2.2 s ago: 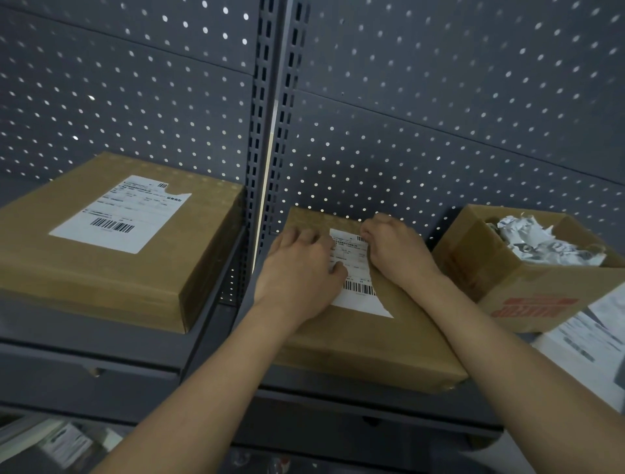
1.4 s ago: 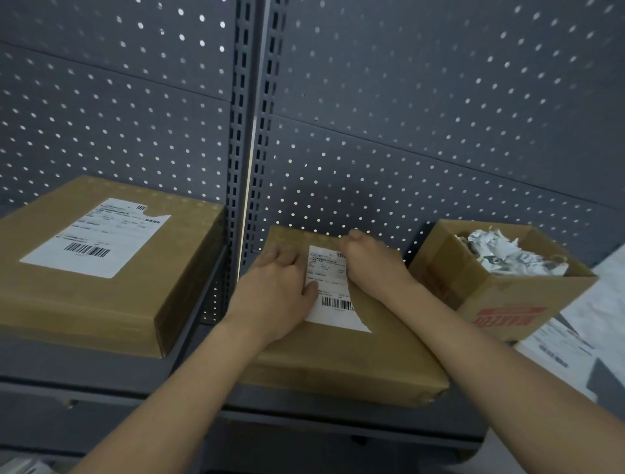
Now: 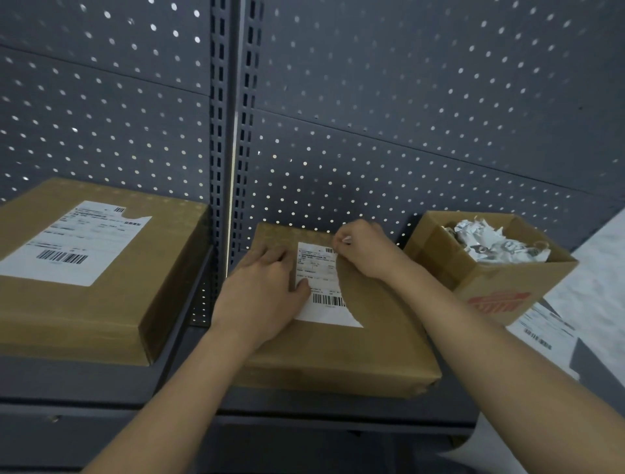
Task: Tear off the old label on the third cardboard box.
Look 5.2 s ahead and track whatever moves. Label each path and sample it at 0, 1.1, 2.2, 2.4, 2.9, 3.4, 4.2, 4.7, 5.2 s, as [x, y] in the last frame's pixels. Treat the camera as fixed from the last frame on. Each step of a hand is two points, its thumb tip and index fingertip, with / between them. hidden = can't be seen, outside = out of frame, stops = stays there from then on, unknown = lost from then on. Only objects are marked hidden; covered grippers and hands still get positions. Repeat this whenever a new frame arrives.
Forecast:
right hand: [337, 241]/[335, 250] [335, 241]/[341, 247] [336, 245]/[335, 250] [349, 232]/[340, 239] [339, 243]/[334, 246] [348, 238]/[338, 246] [348, 242]/[337, 250] [340, 245]/[335, 247] [342, 245]/[337, 245]

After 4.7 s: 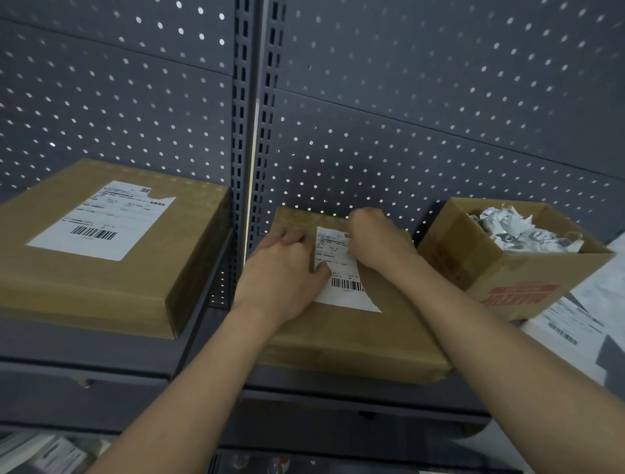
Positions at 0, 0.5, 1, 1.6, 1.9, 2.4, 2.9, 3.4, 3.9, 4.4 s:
right hand: [360, 231]/[354, 232] [362, 230]/[356, 231] [372, 224]/[361, 228] [355, 233]/[355, 238] [359, 234]/[359, 246] [351, 228]/[352, 232] [352, 221]/[356, 233] [361, 233]/[356, 222] [351, 222]/[349, 220] [349, 222]/[345, 231]

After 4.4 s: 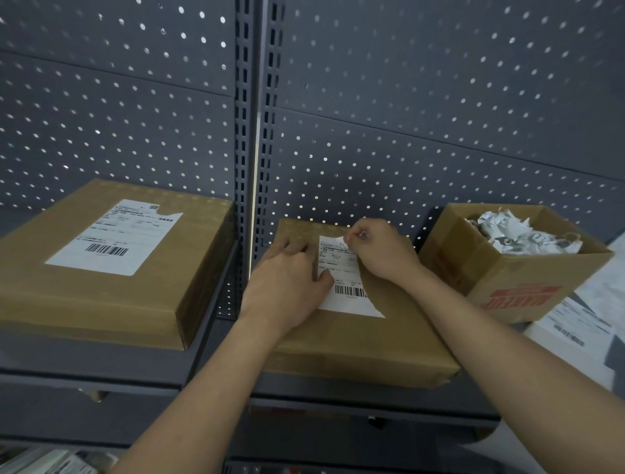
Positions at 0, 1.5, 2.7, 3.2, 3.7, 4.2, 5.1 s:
right hand: [350, 231]/[347, 240] [373, 200]/[360, 208] [364, 233]/[359, 239] [364, 241]/[356, 248] [363, 238]/[359, 247] [363, 238]/[349, 232] [361, 238]/[357, 247]

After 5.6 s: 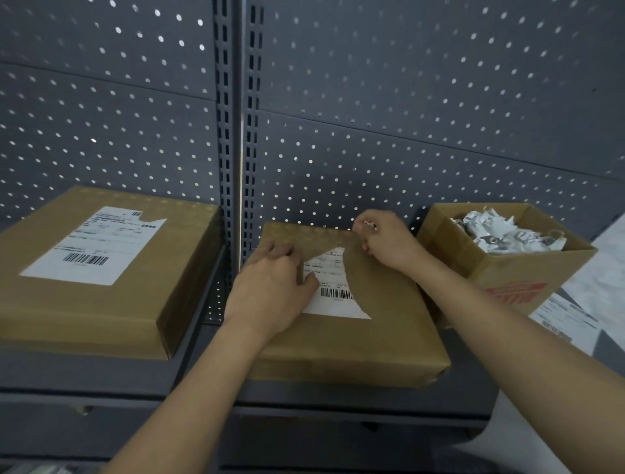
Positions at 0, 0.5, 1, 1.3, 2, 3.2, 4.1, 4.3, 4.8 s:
left hand: [313, 270]/[299, 257] [313, 270]/[299, 254] [314, 270]/[300, 252] [313, 270]/[299, 253] [313, 270]/[299, 255] [292, 262]/[292, 235] [289, 262]/[291, 236] [286, 266]/[290, 245] [286, 261]/[290, 238]
right hand: [358, 223]/[350, 230] [351, 243]/[341, 247] [338, 242]/[340, 246] [342, 242]/[344, 250] [344, 234]/[345, 242] [337, 247]/[334, 246] [325, 255]/[325, 222] [327, 256]/[326, 253] [339, 249]/[336, 256]

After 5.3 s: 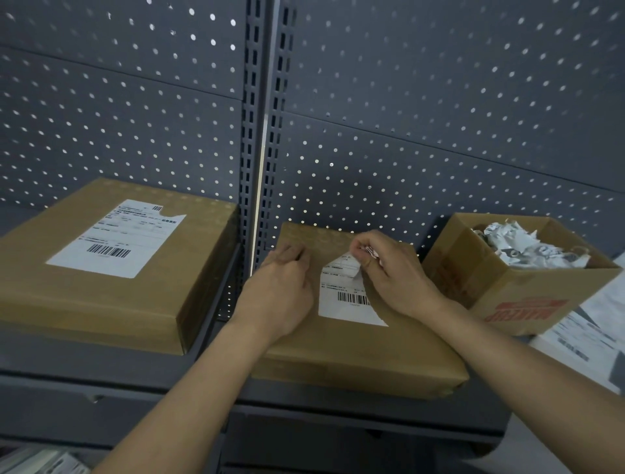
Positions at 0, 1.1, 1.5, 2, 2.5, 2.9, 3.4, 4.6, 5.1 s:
white shipping label: [345, 290] [347, 302] [347, 306] [351, 306] [413, 266] [446, 292] [448, 346] hidden [461, 363]
left hand: [302, 265]/[309, 242] [305, 265]/[309, 242] [305, 270]/[309, 247] [304, 268]/[307, 254] [306, 266]/[309, 248] [308, 268]/[311, 247] [313, 268]/[311, 241] [314, 269]/[313, 253] [314, 269]/[314, 250]
right hand: [356, 250]/[348, 251] [354, 271]/[347, 278] [337, 285]/[355, 282] [356, 277]/[367, 281] [424, 236]/[423, 218] [431, 270]/[408, 263] [386, 320]/[376, 319] [405, 325]/[395, 327] [399, 312]/[389, 316]

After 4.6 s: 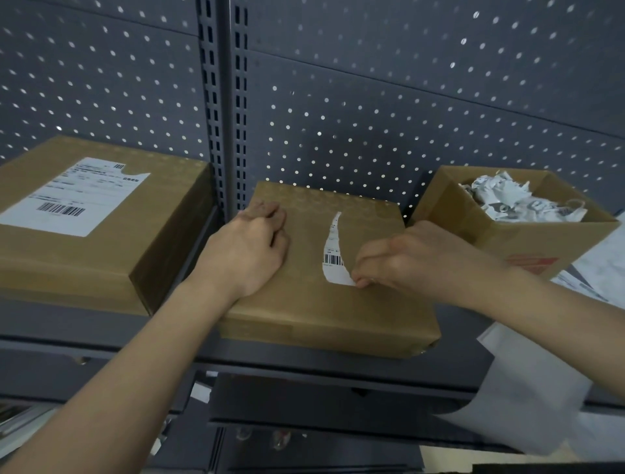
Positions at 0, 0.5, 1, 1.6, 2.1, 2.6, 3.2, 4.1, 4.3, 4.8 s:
right hand: [379, 283]/[367, 285] [371, 270]/[361, 274] [391, 278]/[366, 278] [370, 265]/[360, 271] [390, 281]/[370, 283] [373, 284]/[361, 278] [395, 279]/[374, 280] [396, 276]/[372, 277] [399, 260]/[374, 271] [368, 263]/[356, 269]

